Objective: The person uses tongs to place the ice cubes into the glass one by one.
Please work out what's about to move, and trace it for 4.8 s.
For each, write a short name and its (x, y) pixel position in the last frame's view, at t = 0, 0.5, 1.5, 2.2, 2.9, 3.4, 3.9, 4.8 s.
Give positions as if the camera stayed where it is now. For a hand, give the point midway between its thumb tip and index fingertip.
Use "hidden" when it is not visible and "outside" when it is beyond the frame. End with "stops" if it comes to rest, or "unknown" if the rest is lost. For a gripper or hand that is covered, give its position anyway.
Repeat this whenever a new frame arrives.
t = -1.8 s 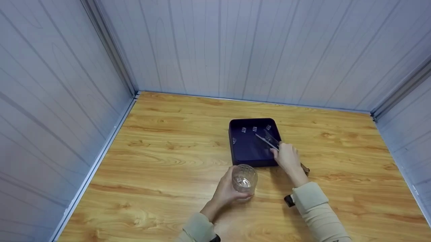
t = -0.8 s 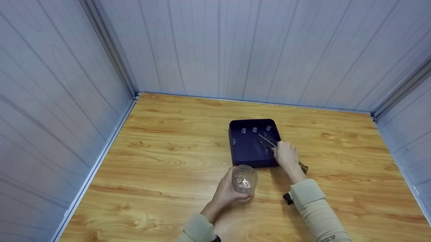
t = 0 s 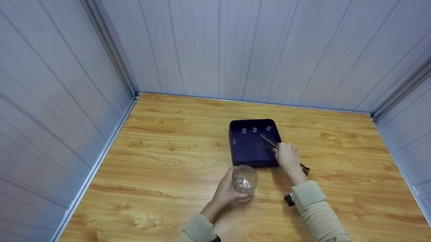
metal tongs: (284, 153) (284, 153) (285, 166) (281, 181) (279, 187) (280, 185) (282, 178) (280, 161)
clear ice cube: (267, 139) (264, 139) (258, 145) (249, 161) (245, 169) hidden hidden hidden
right hand: (274, 148) (274, 149) (272, 159) (267, 174) (264, 182) (265, 179) (268, 171) (268, 155)

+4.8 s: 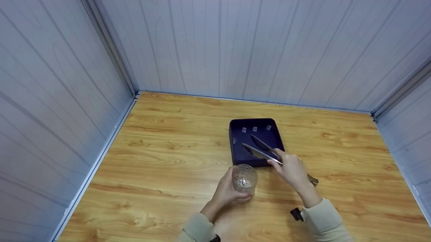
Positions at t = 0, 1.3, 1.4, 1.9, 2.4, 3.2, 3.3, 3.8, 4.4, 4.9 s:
metal tongs: (280, 161) (267, 151) (266, 151) (262, 149) (260, 148) (260, 147) (260, 147) (261, 147) (264, 146) (269, 147)
clear ice cube: (234, 141) (234, 141) (234, 141) (234, 141) (234, 141) (236, 140) (236, 140) (239, 140) (241, 139) (242, 136)
right hand: (268, 155) (257, 147) (256, 147) (253, 147) (251, 146) (250, 143) (250, 143) (252, 143) (255, 144) (258, 142)

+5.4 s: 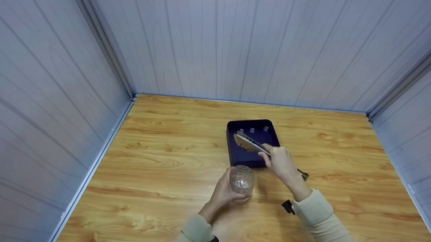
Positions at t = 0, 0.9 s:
metal tongs: (271, 155) (278, 179)
clear ice cube: (241, 141) (241, 161)
right hand: (258, 151) (263, 174)

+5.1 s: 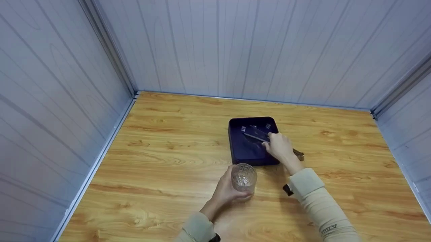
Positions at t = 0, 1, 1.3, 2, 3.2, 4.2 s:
metal tongs: (273, 142) (267, 135) (267, 134) (267, 133) (267, 135) (271, 137)
right hand: (264, 140) (257, 132) (256, 131) (256, 130) (255, 131) (260, 133)

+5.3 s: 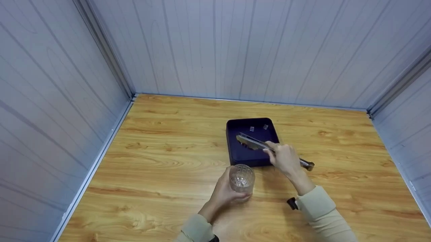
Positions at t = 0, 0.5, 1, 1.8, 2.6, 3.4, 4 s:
metal tongs: (274, 151) (277, 161) (281, 172) (281, 184) (281, 184) (287, 174) (288, 166)
clear ice cube: (242, 136) (241, 146) (241, 157) (235, 178) hidden hidden hidden
right hand: (262, 145) (263, 156) (266, 168) (267, 179) (268, 179) (275, 167) (276, 159)

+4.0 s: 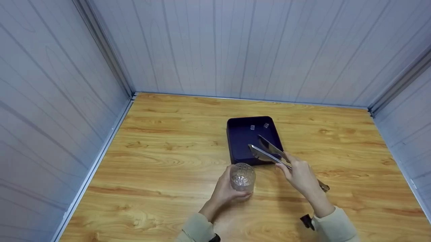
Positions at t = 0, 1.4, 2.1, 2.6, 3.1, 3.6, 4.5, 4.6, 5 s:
metal tongs: (289, 165) (283, 147) (278, 141) (276, 139) stops
right hand: (277, 157) (273, 145) (269, 135) stops

